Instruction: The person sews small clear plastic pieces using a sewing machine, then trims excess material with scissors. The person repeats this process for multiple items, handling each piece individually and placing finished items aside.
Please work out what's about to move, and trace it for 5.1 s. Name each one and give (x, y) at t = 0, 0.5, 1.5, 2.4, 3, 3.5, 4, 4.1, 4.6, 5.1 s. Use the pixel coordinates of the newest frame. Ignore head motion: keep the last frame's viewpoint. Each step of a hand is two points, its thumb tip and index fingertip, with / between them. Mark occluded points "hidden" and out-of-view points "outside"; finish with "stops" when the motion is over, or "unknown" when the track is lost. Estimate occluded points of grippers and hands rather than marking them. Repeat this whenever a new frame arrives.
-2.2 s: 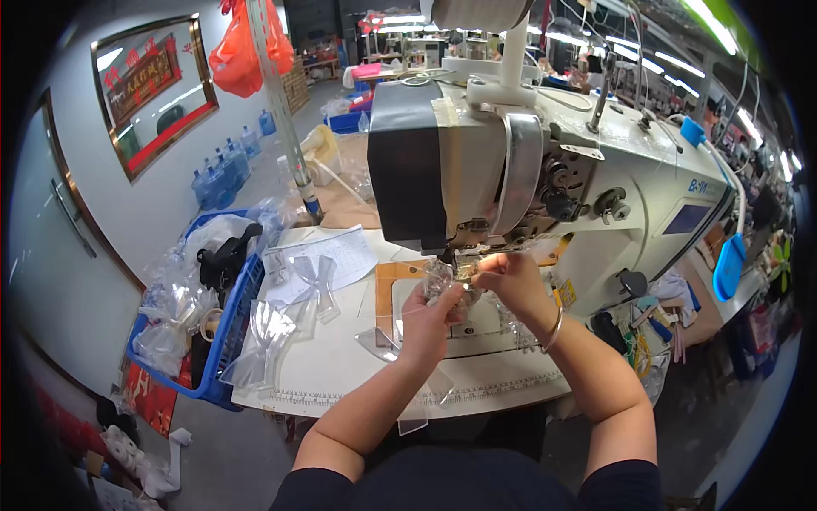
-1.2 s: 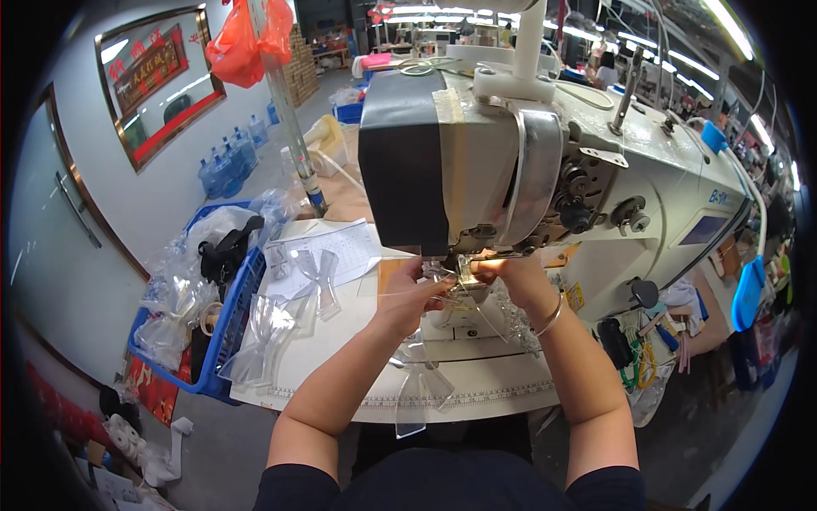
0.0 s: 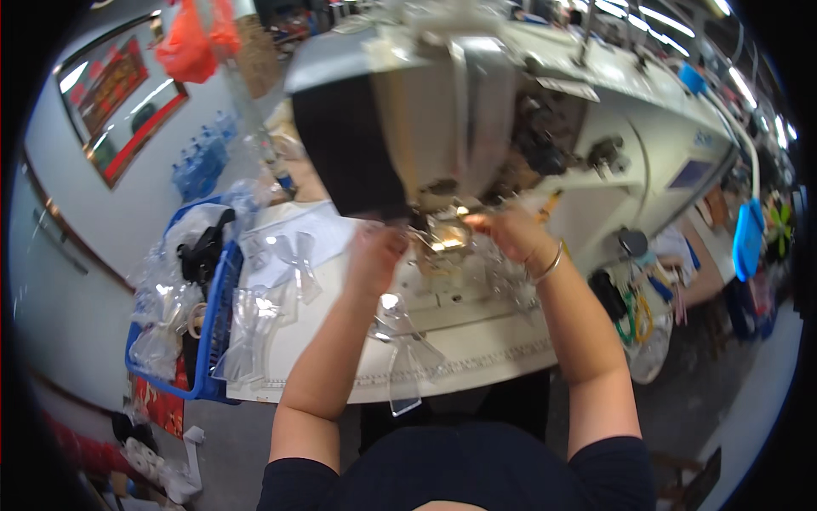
clear plastic strip: (389, 236) (351, 315) (367, 331) (354, 326) (366, 326) (386, 328) (372, 319) (376, 326) (378, 322) (400, 332)
silver rhinestone ornament: (378, 281) (349, 315) (376, 351) (355, 331) (390, 344) (394, 339) (384, 334) (389, 338) (390, 341) (409, 345)
small thread snips: hidden (583, 306) (426, 342) (462, 323) (449, 350) (423, 331) (428, 352) (419, 350) (423, 351) (448, 333)
left hand: (390, 222)/(388, 218) (352, 317)/(344, 301) (395, 351)/(388, 336) (369, 331)/(360, 316) (385, 349)/(389, 325) (398, 354)/(398, 331) (389, 335)/(383, 327) (395, 336)/(387, 331) (399, 346)/(394, 329) (422, 359)/(415, 329)
right hand: (466, 214)/(467, 219) (585, 319)/(588, 309) (440, 353)/(437, 335) (476, 312)/(447, 323) (436, 362)/(432, 337) (417, 338)/(414, 324) (433, 366)/(433, 341) (428, 362)/(428, 339) (435, 360)/(434, 344) (427, 342)/(419, 325)

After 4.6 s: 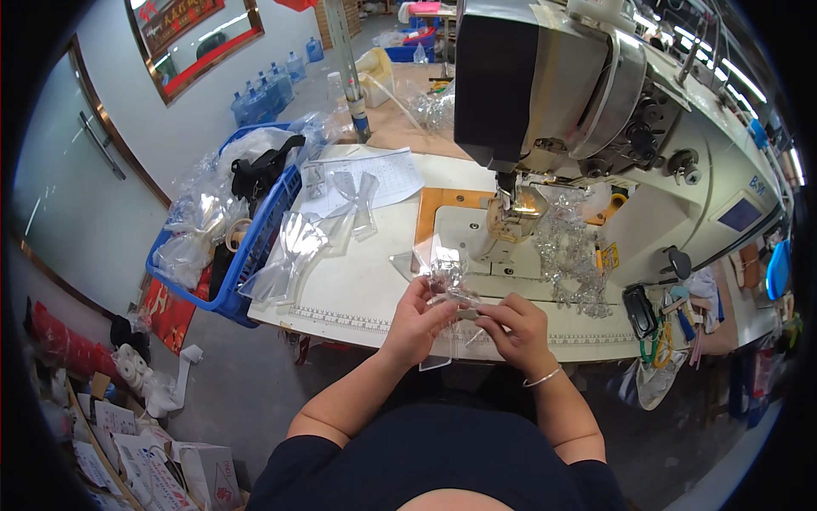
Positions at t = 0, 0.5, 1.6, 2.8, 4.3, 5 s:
clear plastic strip: (434, 271) (450, 287) (452, 309) (450, 312) (455, 315) (446, 266)
silver rhinestone ornament: (446, 289) (460, 299) (463, 312) (463, 314) (438, 178) (438, 178)
small thread snips: (468, 310) (498, 298) (480, 310) (476, 311) (537, 307) (457, 266)
left hand: (450, 298)/(446, 281) (465, 318)/(464, 288) (466, 331)/(460, 296) (466, 333)/(456, 294) (483, 350)/(485, 345) (330, 371)/(332, 369)
right hand: (477, 323)/(481, 306) (476, 302)/(474, 283) (487, 321)/(484, 302) (482, 322)/(477, 304) (545, 290)/(522, 286) (455, 273)/(461, 252)

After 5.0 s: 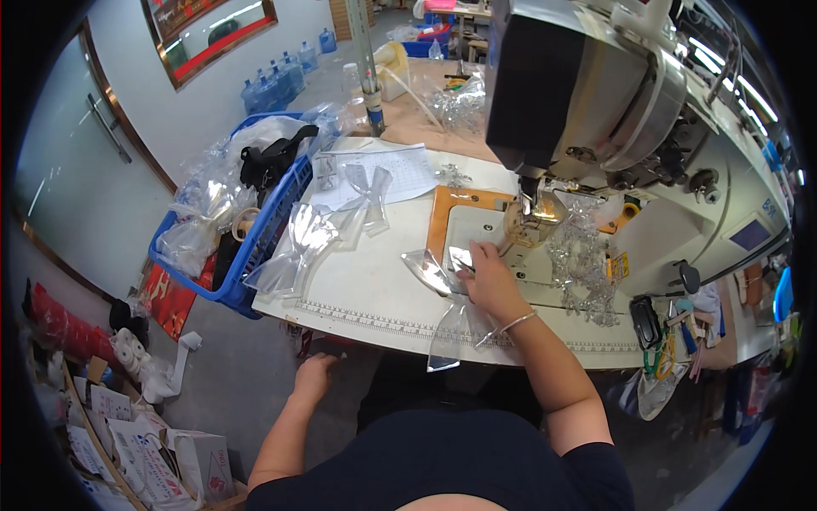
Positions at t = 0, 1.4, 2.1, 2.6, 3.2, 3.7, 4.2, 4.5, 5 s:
clear plastic strip: (457, 266) (454, 265) (440, 264) (437, 270) (454, 322) (467, 310) (440, 299) (437, 301) (436, 293)
small thread snips: (467, 267) (457, 291) (456, 256) (469, 259) (479, 287) (556, 273) (564, 325) (559, 327) (574, 318)
silver rhinestone ornament: hidden hidden hidden hidden hidden (557, 261) (545, 333) (542, 336) (563, 320)
left hand: (333, 367)/(335, 365) (286, 326)/(289, 328) (418, 266)/(416, 250) (428, 258)/(427, 243) (452, 315)/(461, 309) (479, 339)/(465, 286) (451, 289)/(464, 287) (443, 296)/(449, 293) (441, 287)/(448, 278)
right hand: (465, 273)/(472, 252) (443, 299)/(441, 287) (454, 262)/(457, 253) (448, 271)/(443, 263) (459, 288)/(462, 278) (549, 279)/(560, 269) (570, 330)/(563, 313) (562, 336)/(549, 319) (553, 329)/(556, 305)

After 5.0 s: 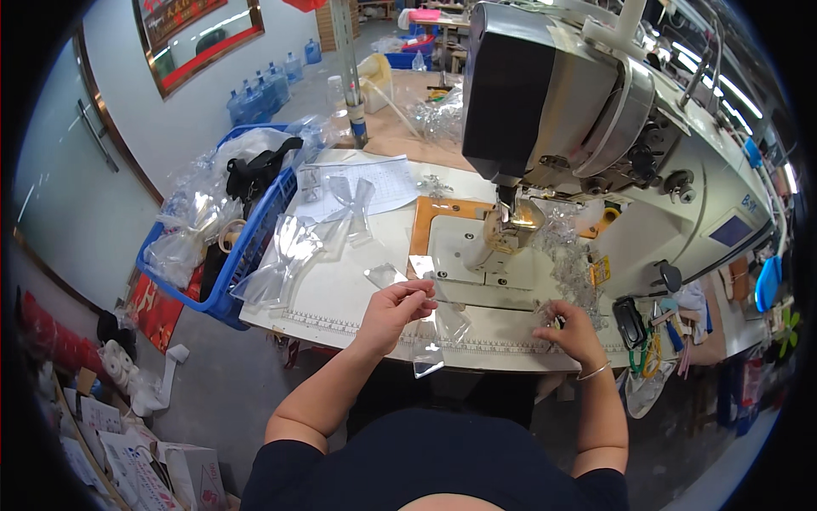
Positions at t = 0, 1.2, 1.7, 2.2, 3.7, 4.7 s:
clear plastic strip: (419, 300) (439, 317) (442, 317) (407, 327) (378, 343) (316, 324)
small thread snips: (557, 322) (541, 302) (545, 304) (539, 318) (473, 303) (472, 303)
silver rhinestone ornament: (545, 324) (518, 313) (523, 315) (521, 321) (516, 301) (516, 301)
left hand: (423, 295)/(431, 286) (451, 304)/(452, 300) (439, 306)/(448, 301) (409, 343)/(415, 326) (358, 349)/(359, 337) (311, 308)/(312, 302)
right hand: (536, 333)/(538, 309) (520, 304)/(530, 297) (532, 304)/(535, 299) (530, 312)/(531, 306) (451, 303)/(452, 308) (473, 308)/(472, 302)

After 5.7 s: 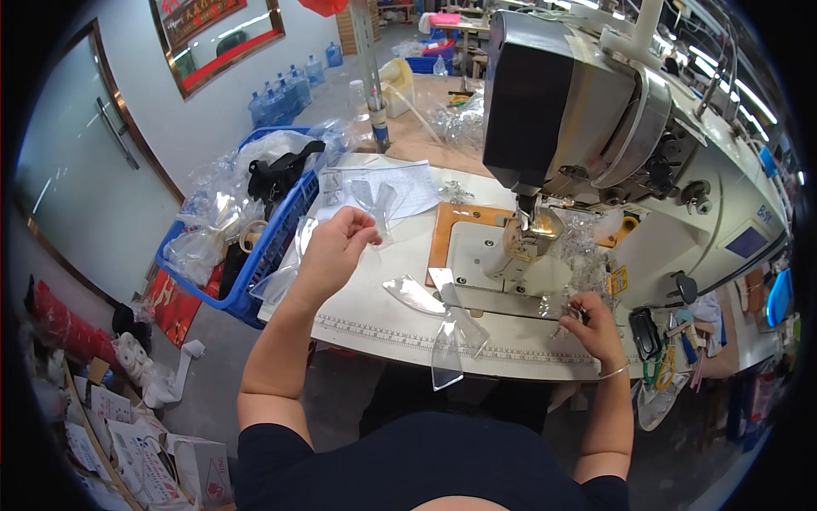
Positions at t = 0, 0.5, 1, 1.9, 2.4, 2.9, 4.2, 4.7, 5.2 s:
clear plastic strip: (377, 224) (426, 263) (438, 292) (463, 321) (496, 357) (479, 346) (455, 340) (473, 346) (437, 324)
small thread snips: (577, 312) (574, 313) (550, 318) (506, 321) (532, 312) (514, 323) (496, 341) (504, 330) (538, 322)
left hand: (375, 241)/(375, 233) (428, 283)/(435, 270) (440, 295)/(446, 284) (455, 313)/(459, 304) (453, 339)/(463, 337) (449, 342)/(460, 341) (432, 322)/(428, 296) (448, 335)/(459, 325) (438, 317)/(447, 311)
right hand: (563, 323)/(567, 310) (558, 318)/(557, 301) (525, 321)/(532, 300) (488, 326)/(488, 319) (504, 309)/(505, 306) (491, 320)/(491, 319) (469, 350)/(481, 345) (485, 332)/(487, 342) (522, 315)/(521, 317)

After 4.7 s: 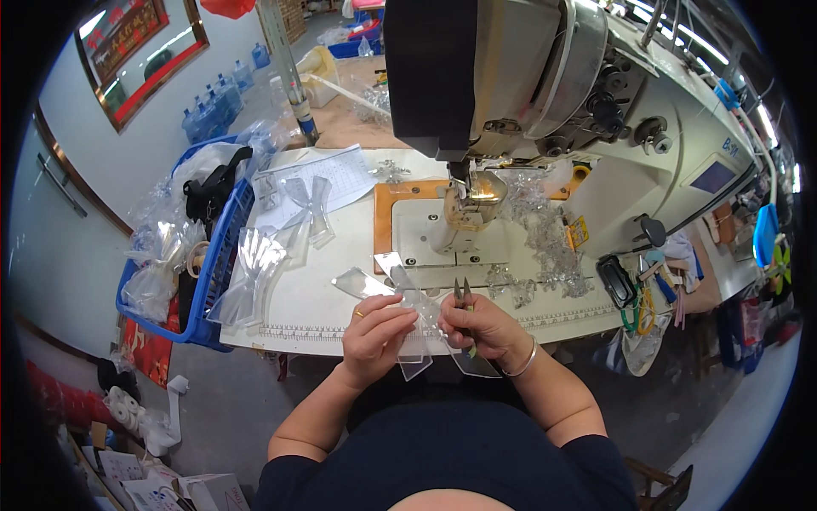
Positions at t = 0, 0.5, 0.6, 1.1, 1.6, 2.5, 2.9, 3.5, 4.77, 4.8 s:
clear plastic strip: (434, 330) (393, 313) (381, 291) (388, 275) (415, 322) (429, 320) (418, 318) (423, 317) (437, 334) (436, 336)
small thread snips: (463, 307) (500, 290) (529, 276) (545, 285) (460, 311) (496, 300) (472, 324) (471, 320) (485, 307) (481, 310)
silver rhinestone ornament: (511, 285) (511, 285) (511, 285) (520, 281) (419, 312) (430, 307) (414, 314) (420, 305) (433, 322) (431, 323)
left hand: (406, 322)/(414, 311) (392, 305)/(400, 297) (385, 297)/(394, 290) (395, 295)/(403, 275) (411, 306)/(410, 287) (419, 315)/(417, 296) (424, 325)/(426, 305) (427, 324)/(428, 305) (424, 338)/(436, 337) (423, 336)/(436, 336)
right hand: (443, 313)/(448, 322) (481, 287)/(481, 288) (513, 283)/(518, 272) (519, 301)/(522, 284) (442, 318)/(435, 294) (464, 300)/(462, 285) (437, 323)/(445, 303) (441, 316)/(450, 302) (455, 314)/(441, 304) (456, 316)/(441, 305)

